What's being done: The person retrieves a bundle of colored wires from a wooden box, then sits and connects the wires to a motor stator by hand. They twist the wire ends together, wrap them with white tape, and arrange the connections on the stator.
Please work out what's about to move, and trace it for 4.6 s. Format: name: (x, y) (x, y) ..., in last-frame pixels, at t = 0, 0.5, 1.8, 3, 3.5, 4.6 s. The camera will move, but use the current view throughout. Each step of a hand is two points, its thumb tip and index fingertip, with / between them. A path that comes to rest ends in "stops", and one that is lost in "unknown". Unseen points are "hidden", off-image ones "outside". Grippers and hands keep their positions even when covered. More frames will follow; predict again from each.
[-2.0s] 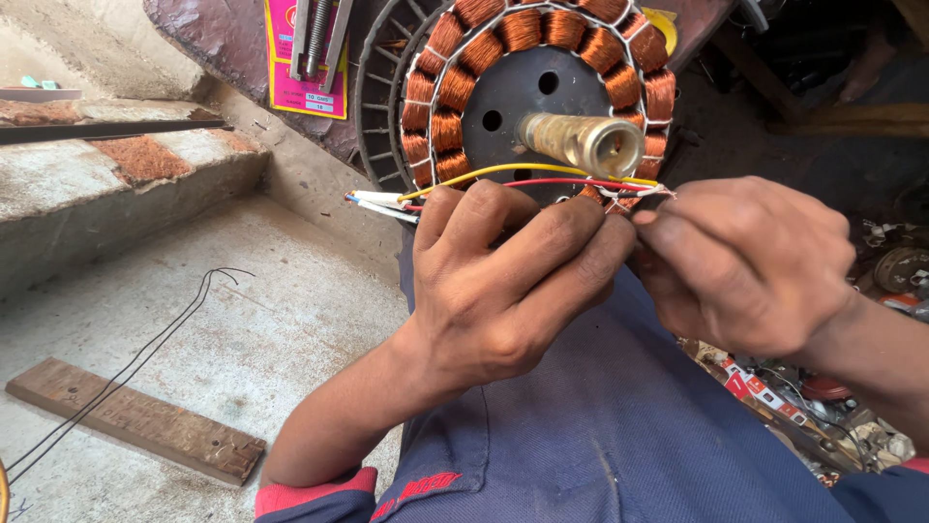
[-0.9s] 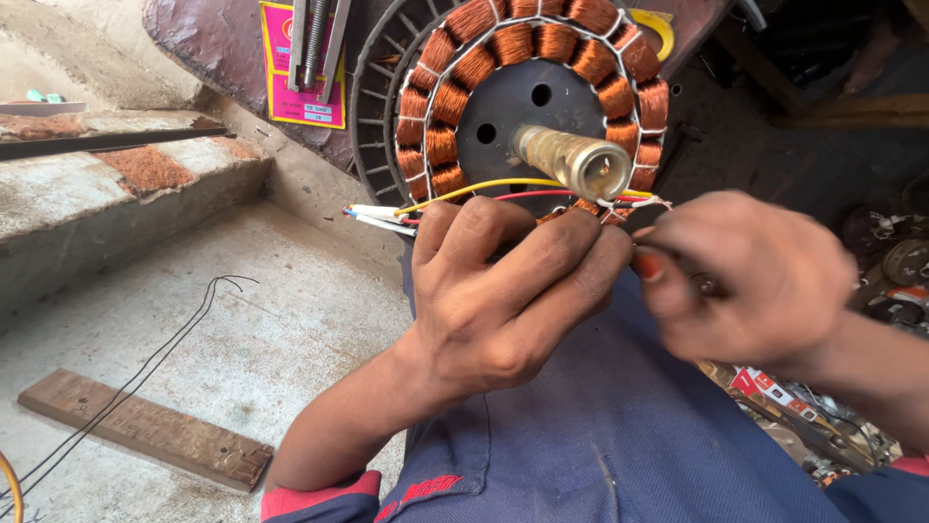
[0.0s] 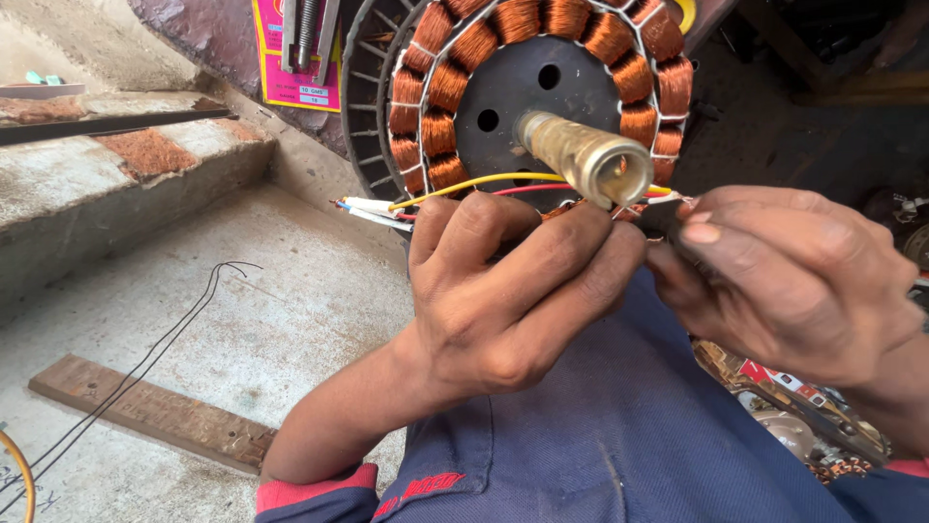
red, yellow and blue wires with white sleeves: (508, 183) (509, 185) (509, 182) (568, 209) (572, 206) (564, 209)
left hand: (598, 264)/(634, 224) (609, 269)/(640, 229) (617, 266)/(645, 227) (622, 259)/(658, 245) (619, 252)/(658, 233) (595, 253)/(640, 220)
right hand: (645, 242)/(694, 221) (689, 225)/(660, 221) (671, 233)/(697, 200) (685, 251)/(705, 202) (671, 244)/(683, 214) (676, 231)/(711, 199)

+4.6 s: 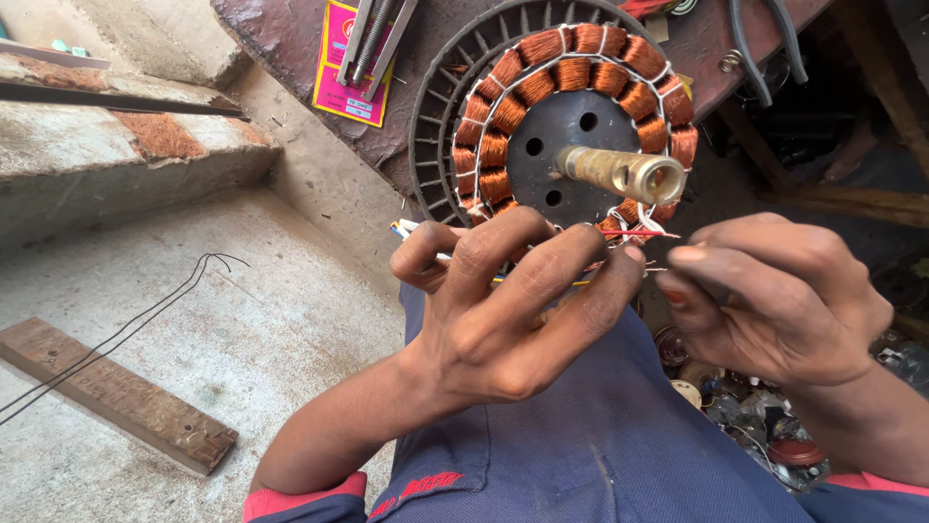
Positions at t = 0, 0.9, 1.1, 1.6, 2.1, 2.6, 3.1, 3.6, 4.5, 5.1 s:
copper-wound motor stator with shaft: (575, 151) (575, 151) (575, 151) (575, 151) (575, 151) (575, 151) (563, 137) (562, 158) (560, 160) (552, 163)
red, yellow and blue wires with white sleeves: (569, 238) (564, 255) (530, 263) (560, 240) (542, 316) (537, 281) (530, 250) (530, 250) (485, 293) (522, 283)
left hand: (592, 278)/(635, 252) (601, 285)/(631, 258) (449, 254)/(352, 192) (419, 225)/(408, 196) (447, 386)/(402, 358) (404, 327)/(364, 314) (468, 159)/(428, 101) (502, 117)/outside (516, 313)/(536, 266) (510, 295)/(512, 254)
right hand: (658, 274)/(690, 249) (686, 254)/(713, 220) (723, 266)/(750, 236) (622, 345)/(625, 323) (524, 324)/(475, 323) (612, 244)/(612, 207) (700, 113)/(672, 85) (659, 241)/(704, 179) (565, 309)/(569, 264) (561, 298)/(564, 258)

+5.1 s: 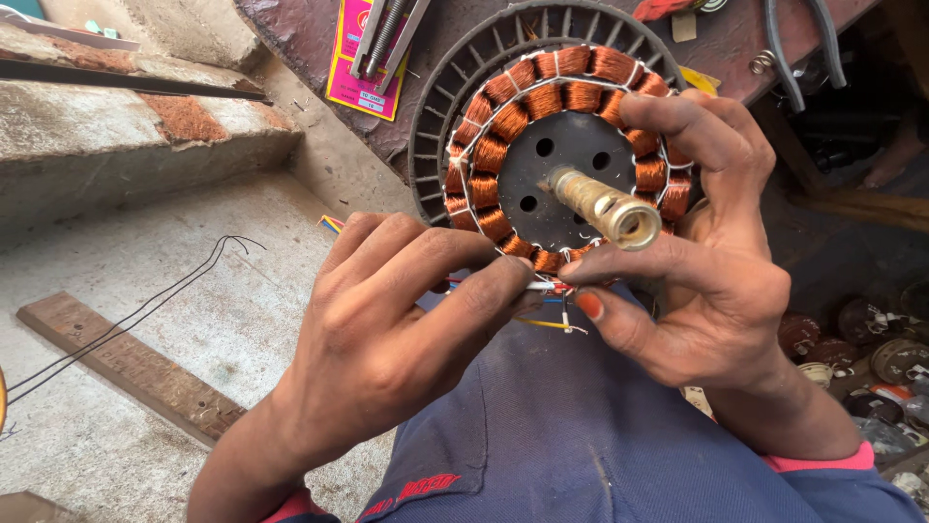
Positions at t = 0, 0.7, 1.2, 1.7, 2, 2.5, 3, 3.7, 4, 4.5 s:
red, yellow and blue wires with white sleeves: (531, 291) (537, 290) (539, 283) (537, 283) (537, 281) (534, 277) (537, 272) (518, 293) stops
left hand: (516, 306)/(519, 267) (515, 310)/(531, 262) (545, 303)/(537, 250) (515, 284)/(534, 247) (507, 295)/(532, 251) (538, 296)/(521, 261) (548, 288)/(526, 248) (526, 282)/(537, 237) (511, 276)/(552, 244) (536, 276)/(534, 241)
right hand: (568, 310)/(574, 271) (567, 298)/(564, 268) (557, 293)/(567, 249) (558, 293)/(570, 247) (554, 288)/(569, 249) (553, 287)/(571, 255) (552, 278)/(572, 250) (560, 282)/(574, 232) (570, 283)/(578, 243) (567, 276)/(579, 240)

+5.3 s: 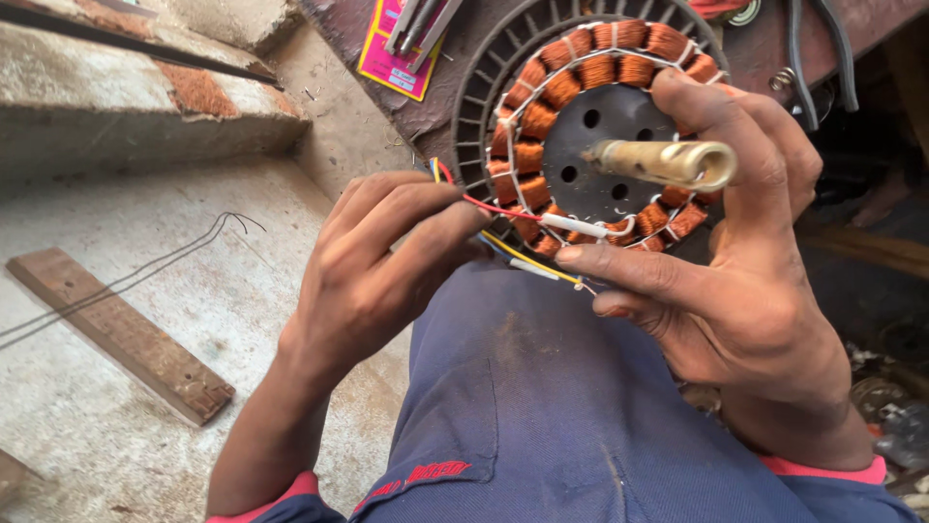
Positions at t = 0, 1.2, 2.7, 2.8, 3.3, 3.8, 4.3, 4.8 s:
red, yellow and blue wires with white sleeves: (515, 235) (529, 229) (532, 233) (532, 233) (539, 249) (546, 243) (541, 243) (533, 243)
left hand: (481, 253)/(476, 209) (552, 295)/(566, 266) (540, 305)/(583, 275) (537, 313)/(575, 284) (523, 293)/(544, 265) (558, 281)/(552, 253) (551, 290)/(536, 250) (553, 283)/(528, 242)
right hand: (561, 304)/(552, 247) (578, 285)/(584, 244) (587, 278)/(587, 249) (587, 282)/(589, 247) (591, 280)/(593, 248) (577, 279)/(583, 238) (569, 274)/(579, 234) (570, 272)/(584, 228)

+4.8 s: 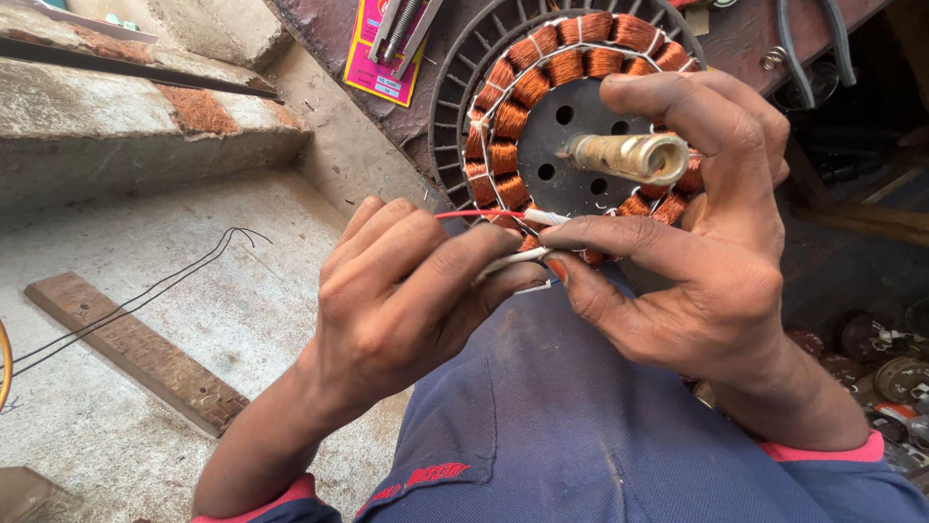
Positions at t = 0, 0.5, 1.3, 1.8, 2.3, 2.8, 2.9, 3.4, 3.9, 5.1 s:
red, yellow and blue wires with white sleeves: (511, 240) (521, 245) (489, 228) (501, 234) (498, 237) (498, 228) (496, 226) (498, 217) (503, 215) (512, 232)
left hand: (533, 277)/(504, 239) (532, 264)/(516, 223) (513, 302)/(524, 278) (519, 289)/(530, 257) (533, 302)/(527, 269) (534, 287)/(522, 263) (538, 289)/(530, 258) (551, 280)/(542, 237) (539, 271)/(520, 245) (486, 221)/(495, 199)
right hand: (550, 266)/(559, 222) (602, 250)/(613, 200) (549, 297)/(545, 258) (558, 287)/(568, 247) (563, 284)/(572, 245) (559, 275)/(574, 236) (556, 278)/(573, 234) (638, 234)/(669, 206) (684, 243)/(714, 207) (586, 251)/(596, 214)

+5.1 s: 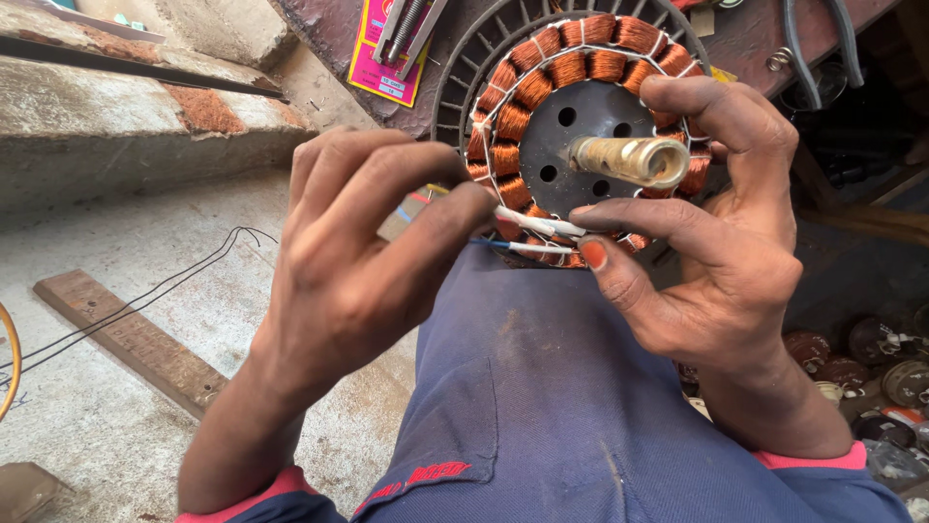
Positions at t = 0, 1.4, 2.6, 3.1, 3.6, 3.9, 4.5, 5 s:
red, yellow and blue wires with white sleeves: (505, 227) (532, 237) (539, 225) (539, 224) (534, 222) (544, 225) (548, 225) (558, 229)
left hand: (479, 215)/(486, 193) (529, 255)/(508, 215) (529, 230)/(518, 194) (515, 241)/(508, 219) (514, 233)/(515, 192) (522, 232)/(530, 199) (523, 227)/(531, 196) (532, 231)/(542, 203)
right hand: (580, 247)/(590, 209) (574, 255)/(585, 214) (558, 293)/(565, 228) (554, 301)/(569, 223) (559, 248)/(578, 208) (554, 247)/(575, 208) (579, 240)/(584, 209) (568, 247)/(588, 216)

